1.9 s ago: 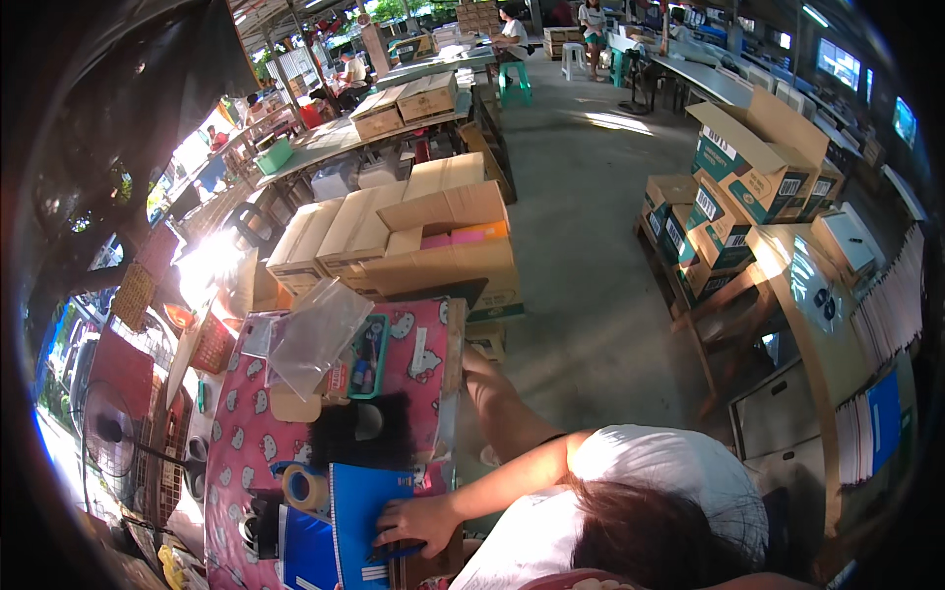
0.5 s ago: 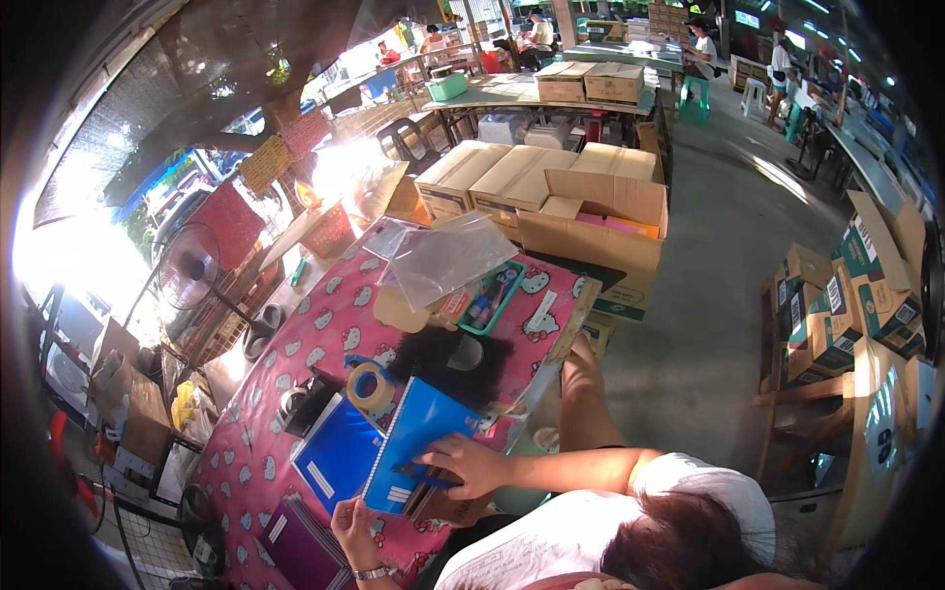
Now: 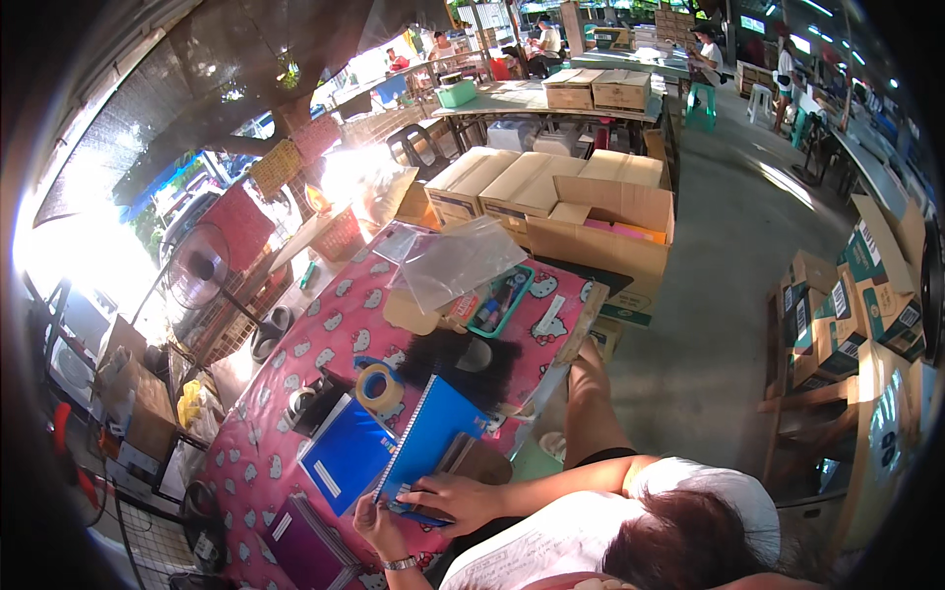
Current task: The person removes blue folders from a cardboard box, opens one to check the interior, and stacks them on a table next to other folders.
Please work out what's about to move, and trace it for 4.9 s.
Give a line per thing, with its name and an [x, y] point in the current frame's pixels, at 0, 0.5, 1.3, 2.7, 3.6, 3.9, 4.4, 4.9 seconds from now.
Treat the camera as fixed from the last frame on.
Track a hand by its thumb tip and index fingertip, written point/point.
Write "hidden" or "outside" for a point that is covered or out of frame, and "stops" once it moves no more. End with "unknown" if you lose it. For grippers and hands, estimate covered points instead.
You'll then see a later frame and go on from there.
blue-handled pliers: [418, 510] [413, 471] [412, 475] [426, 442] [403, 461] [404, 463] [407, 464] [412, 461]
left hand: [381, 497]/[378, 493] [404, 493]/[398, 488] [415, 497]/[407, 488] [381, 498]/[365, 486] [380, 476]/[346, 475] [376, 479]/[347, 480] [364, 492]/[358, 490] [368, 490]/[369, 481]
right hand: [445, 531]/[404, 496] [434, 492]/[395, 456] [442, 493]/[402, 461] [437, 469]/[415, 420] [422, 479]/[391, 444] stops

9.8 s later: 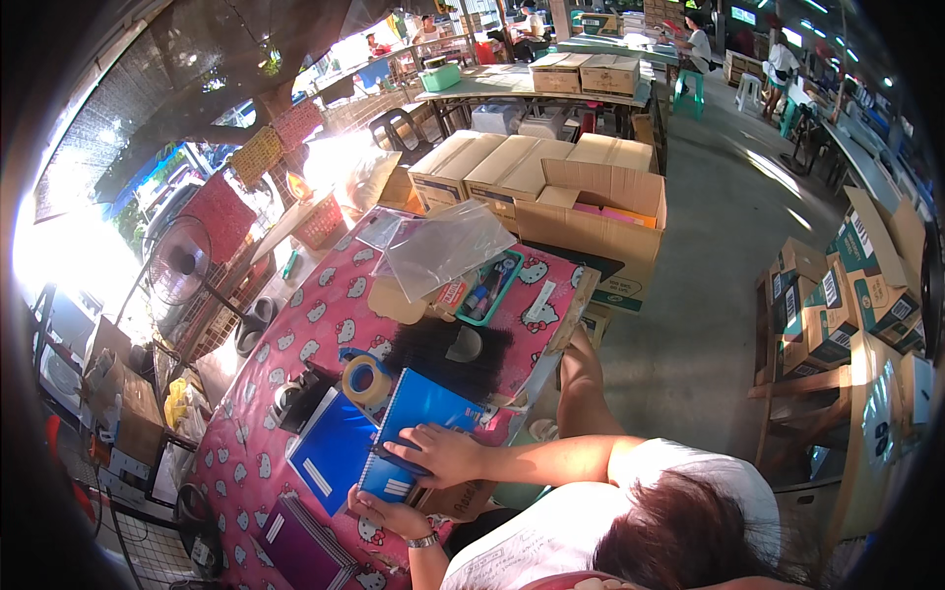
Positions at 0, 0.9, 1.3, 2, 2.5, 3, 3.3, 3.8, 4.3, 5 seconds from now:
left hand: [357, 498]/[360, 487] [358, 497]/[361, 486] [357, 499]/[361, 487] [356, 498]/[364, 490] [357, 496]/[360, 484] [356, 495]/[355, 486] [355, 499]/[358, 487] [362, 489]/[360, 479] [373, 476]/[360, 469] [365, 485]/[360, 476]

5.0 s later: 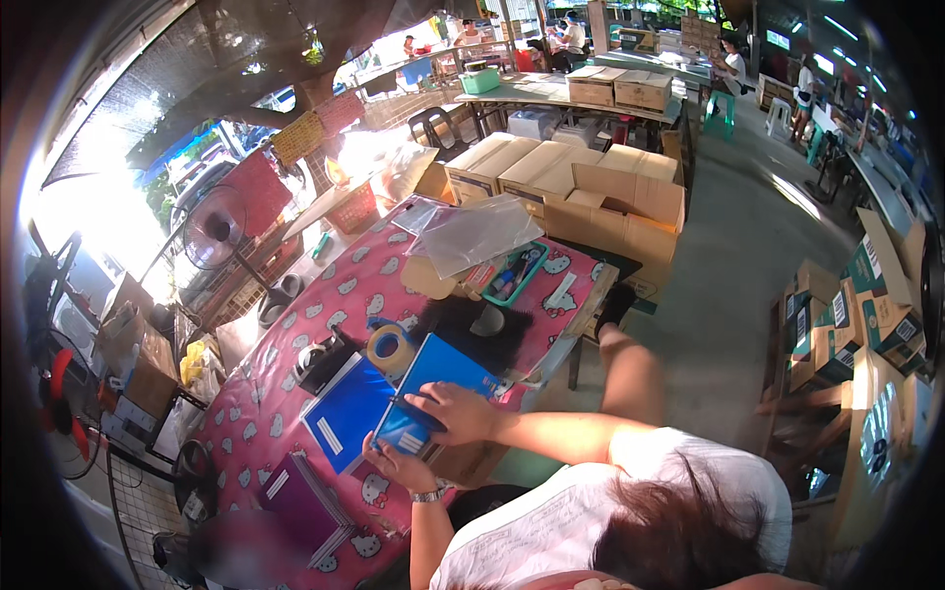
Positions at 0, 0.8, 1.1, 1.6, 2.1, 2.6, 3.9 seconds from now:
blue-handled pliers: [418, 414] [416, 419] [415, 421] [414, 422] [415, 425] [418, 428] [407, 466]
left hand: [378, 443]/[373, 434] [372, 450]/[375, 441] [365, 453]/[373, 450] [365, 454]/[372, 447] [373, 461]/[366, 452] [374, 458]/[370, 446] [377, 465]/[369, 443]
right hand: [435, 434]/[411, 395] [433, 439]/[407, 400] [433, 444]/[406, 402] [431, 443]/[405, 403] [432, 444]/[406, 403] [437, 451]/[408, 405] [427, 487]/[400, 445]

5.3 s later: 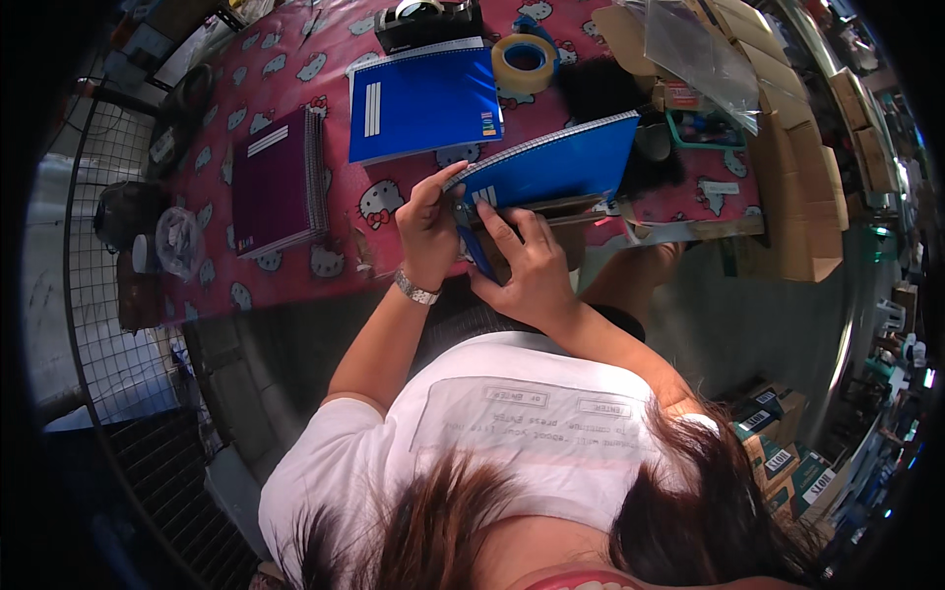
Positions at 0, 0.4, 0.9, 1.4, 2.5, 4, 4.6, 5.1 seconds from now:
light blue spiral notebook: [546, 168] [548, 168] [548, 171] [549, 159] [532, 159] stops
blue-handled pliers: [474, 243] [473, 242] [480, 245] [480, 226] [484, 151] [478, 149] stops
left hand: [448, 198]/[460, 166] [449, 202]/[463, 170] [451, 198]/[461, 166] [444, 187]/[444, 156] unknown
right hand: [481, 269]/[484, 203] [478, 268]/[485, 200] [483, 267]/[471, 225] [483, 253]/[495, 182] [482, 188]/[493, 138] [481, 190]/[492, 138] [476, 188]/[486, 141] [477, 190]/[485, 143]

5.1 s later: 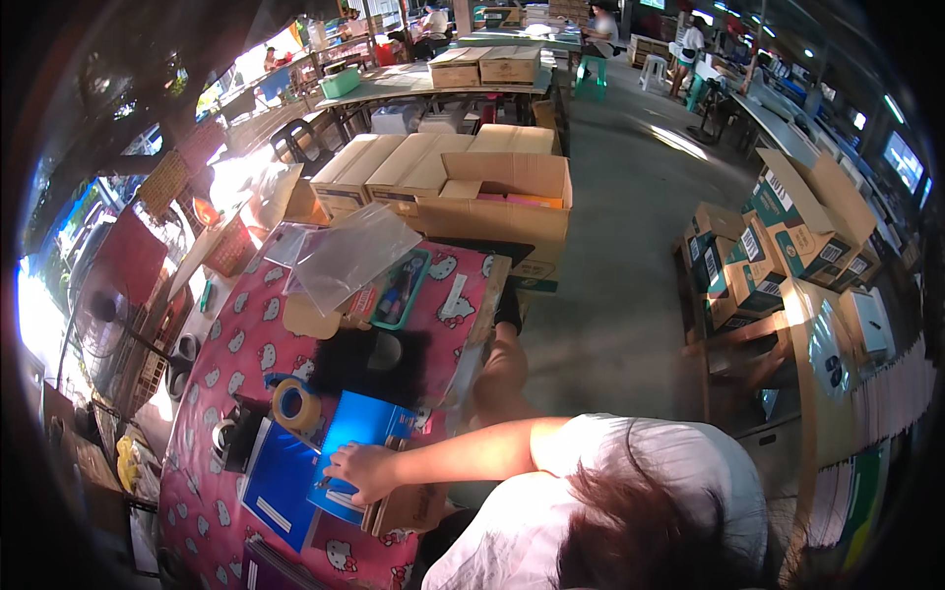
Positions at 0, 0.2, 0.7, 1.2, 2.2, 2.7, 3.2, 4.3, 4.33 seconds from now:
light blue spiral notebook: [360, 454] [361, 452] [354, 447] [351, 467] [280, 581] outside stops
blue-handled pliers: [334, 487] [336, 485] [336, 451] [334, 407] [349, 403] [346, 393] [360, 446] hidden hidden
left hand: [254, 464]/[236, 429] [249, 464]/[229, 431] [202, 521]/[190, 514] [323, 497]/[332, 490] outside outside outside outside outside
right hand: [361, 499]/[332, 474] [361, 497]/[330, 470] [340, 470]/[318, 433] [338, 429]/[329, 391] [349, 425]/[343, 387] [365, 411]/[343, 386] [364, 465]/[349, 436] [327, 484]/[305, 476] [333, 484]/[310, 478]

